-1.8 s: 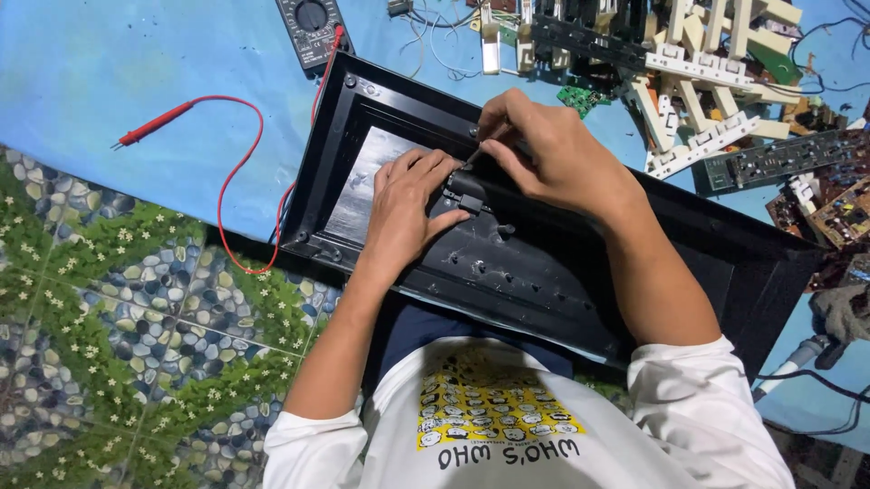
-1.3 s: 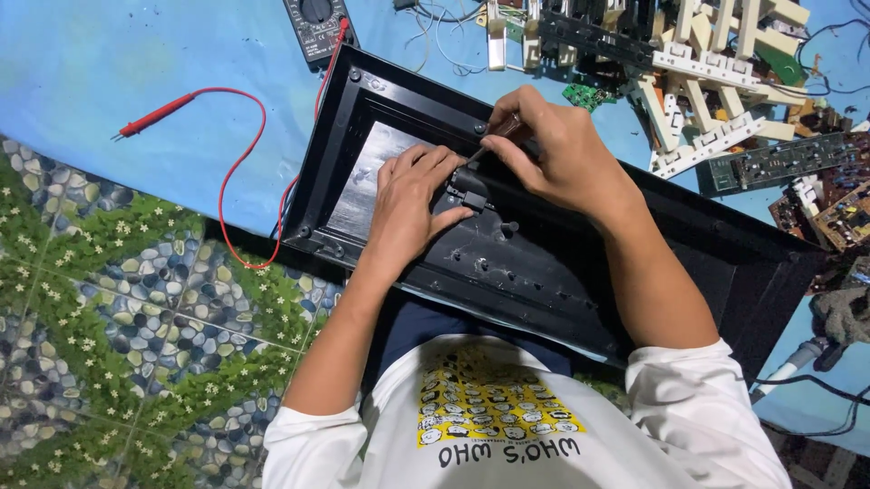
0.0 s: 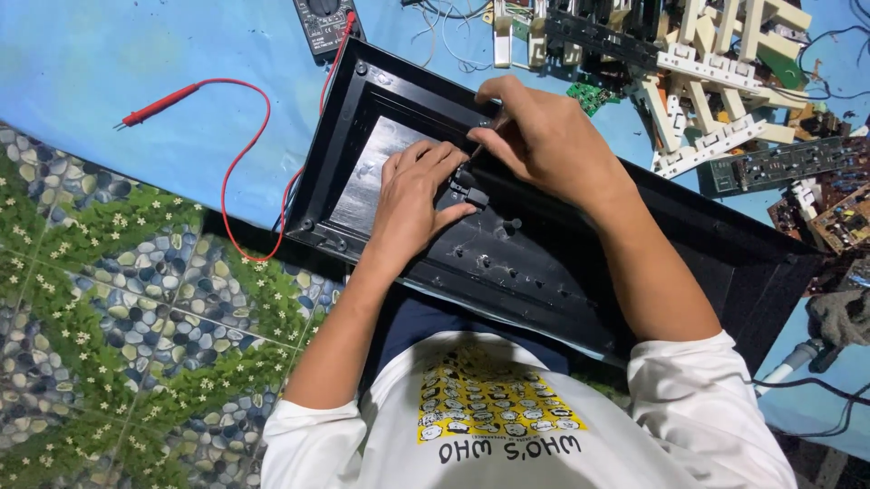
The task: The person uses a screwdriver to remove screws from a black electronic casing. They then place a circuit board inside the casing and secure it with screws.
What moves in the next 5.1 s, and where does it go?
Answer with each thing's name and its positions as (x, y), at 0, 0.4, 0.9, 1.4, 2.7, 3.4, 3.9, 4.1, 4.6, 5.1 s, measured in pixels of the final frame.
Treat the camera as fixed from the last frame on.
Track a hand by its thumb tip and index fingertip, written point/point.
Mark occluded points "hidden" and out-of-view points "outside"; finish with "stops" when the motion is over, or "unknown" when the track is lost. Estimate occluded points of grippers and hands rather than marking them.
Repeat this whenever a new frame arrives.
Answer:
slim metal screwdriver: (487, 136) (488, 132) (489, 131) (495, 128) (487, 111) (507, 102) (507, 104) (508, 106) (510, 107) (512, 97)
left hand: (471, 216)/(464, 159) (470, 216)/(464, 160) (473, 214)/(466, 158) (479, 207)/(474, 150) (486, 190)/(473, 134) (485, 189)/(481, 134) stops
right hand: (478, 132)/(484, 95) (476, 128)/(479, 93) (481, 124)/(476, 63) (488, 122)/(480, 54) (483, 102)/(474, 28) (492, 97)/(488, 38) (494, 93)/(491, 29) (493, 95)/(491, 36) (493, 95)/(491, 33) (497, 90)/(498, 23)

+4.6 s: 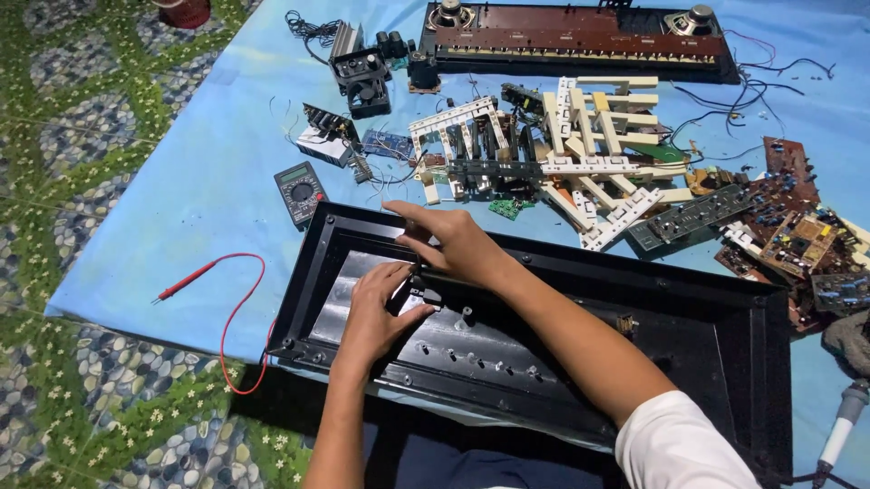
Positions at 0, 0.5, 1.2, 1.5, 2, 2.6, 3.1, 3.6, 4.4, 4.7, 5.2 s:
slim metal screwdriver: (415, 242) (414, 235) (418, 243) (410, 244) (411, 245) (566, 142) hidden hidden hidden hidden hidden
left hand: (432, 313)/(414, 270) (433, 312)/(416, 268) (431, 312)/(415, 269) (431, 312)/(417, 268) (432, 311)/(419, 269) (432, 309)/(415, 264) (435, 318)/(421, 274) (430, 325)/(415, 281) (430, 327)/(412, 283) (428, 326)/(414, 282) (403, 337)/(375, 283)
right hand: (402, 238)/(383, 201) (403, 234)/(386, 194) (403, 239)/(386, 204) (401, 241)/(377, 211) (400, 242)/(379, 214) (549, 152)/(542, 143) (544, 243)/(543, 223) (541, 249)/(542, 235) (579, 221)/(573, 213) (566, 233)/(567, 226) (527, 222)/(522, 213)

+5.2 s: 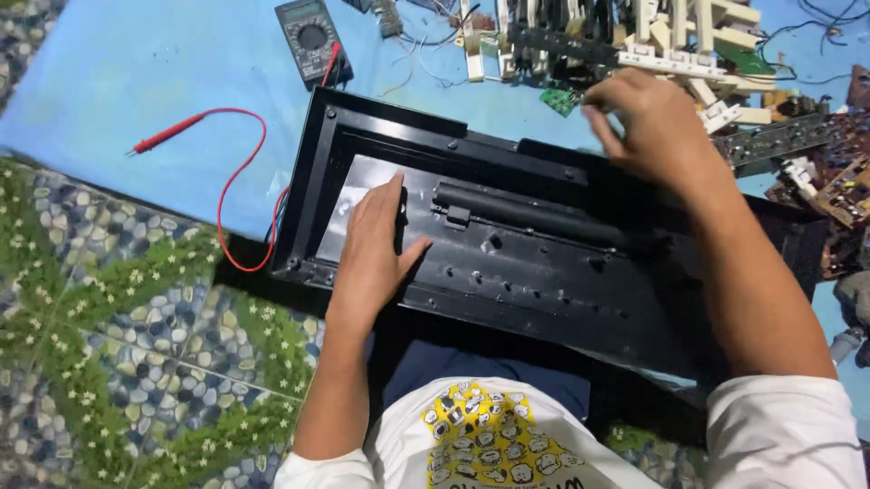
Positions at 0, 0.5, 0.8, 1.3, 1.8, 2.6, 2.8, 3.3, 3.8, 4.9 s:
slim metal screwdriver: hidden (524, 164) (511, 161) (492, 173) (512, 182) (524, 199) (524, 203) (526, 206) (524, 192) (524, 191)
left hand: (429, 239)/(402, 173) (415, 236)/(417, 194) (423, 234)/(424, 218) (423, 241)/(422, 220) (426, 239)/(425, 214) (435, 222)/(430, 196) (433, 213)/(433, 204) (436, 210)/(436, 205) stops
right hand: (594, 115)/(591, 103) (454, 201)/(449, 196) (440, 203)/(438, 200) (432, 202)/(430, 211) (436, 210)/(440, 201) (442, 222)/(452, 218) (441, 226)/(447, 218) (451, 228)/(440, 212) (450, 223)/(442, 212) (455, 218)/(435, 197)

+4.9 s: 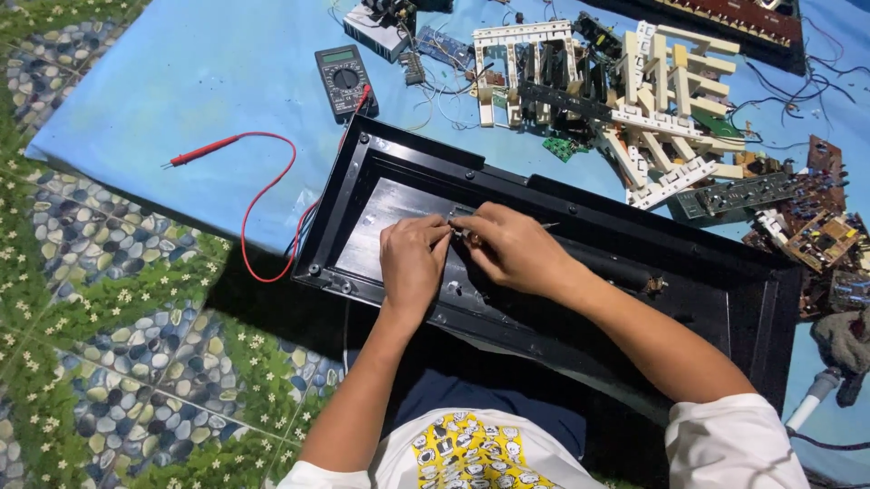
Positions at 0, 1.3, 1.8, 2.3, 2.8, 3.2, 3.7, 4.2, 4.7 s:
slim metal screwdriver: (541, 227) (475, 207) (473, 206) (468, 206) (462, 196) (463, 203) stops
right hand: (475, 245)/(460, 225) (468, 203)/(468, 202) (462, 203)/(464, 200) (459, 205)/(458, 200) (456, 190)/(450, 170) (458, 206)/(457, 190) (453, 211)/(460, 201) (454, 205)/(440, 173) (458, 212)/(441, 186)

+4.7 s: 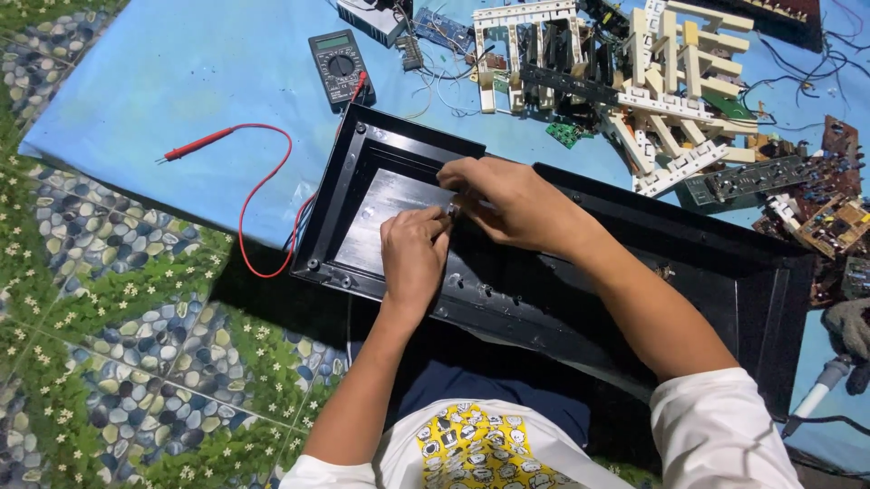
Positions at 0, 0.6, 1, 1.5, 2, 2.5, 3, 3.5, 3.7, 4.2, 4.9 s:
right hand: (459, 199)/(440, 172) (455, 202)/(453, 187) (457, 203)/(453, 185) (457, 204)/(458, 192) (456, 204)/(448, 185) (455, 204)/(429, 167) (456, 202)/(430, 164) (451, 203)/(427, 158) (453, 203)/(427, 165) (454, 205)/(428, 166) (455, 208)/(422, 180)

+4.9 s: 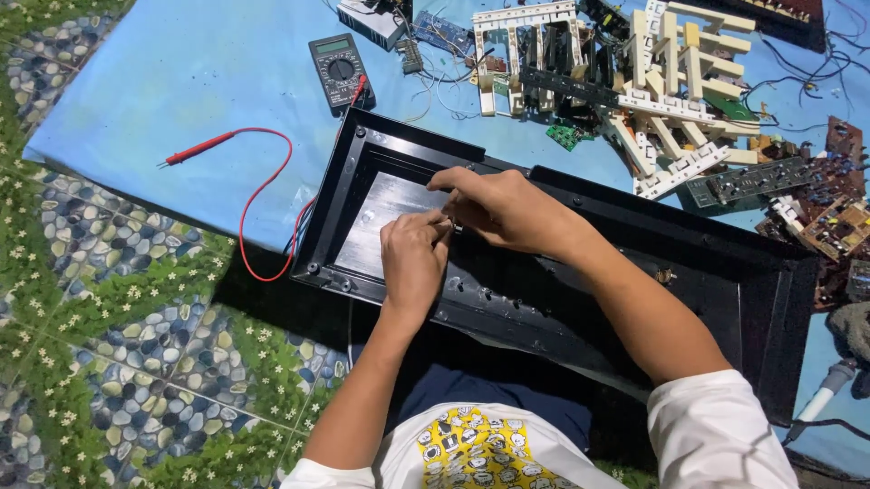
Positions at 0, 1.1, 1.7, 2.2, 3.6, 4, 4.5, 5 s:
slim metal screwdriver: (454, 202) (463, 195) (687, 178) (711, 263) (799, 425) (847, 342) hidden hidden
left hand: (445, 245)/(452, 228) (446, 236)/(452, 224) (459, 231)/(458, 221) (461, 237)/(461, 228) (393, 236)/(395, 219) (395, 236)/(395, 235) stops
right hand: (458, 207)/(425, 180) (458, 199)/(448, 175) (665, 175)/(696, 138) (689, 263)/(713, 234) (777, 408)/(788, 422) (816, 329)/(827, 327) (773, 252)/(792, 216) (757, 235)/(763, 210)

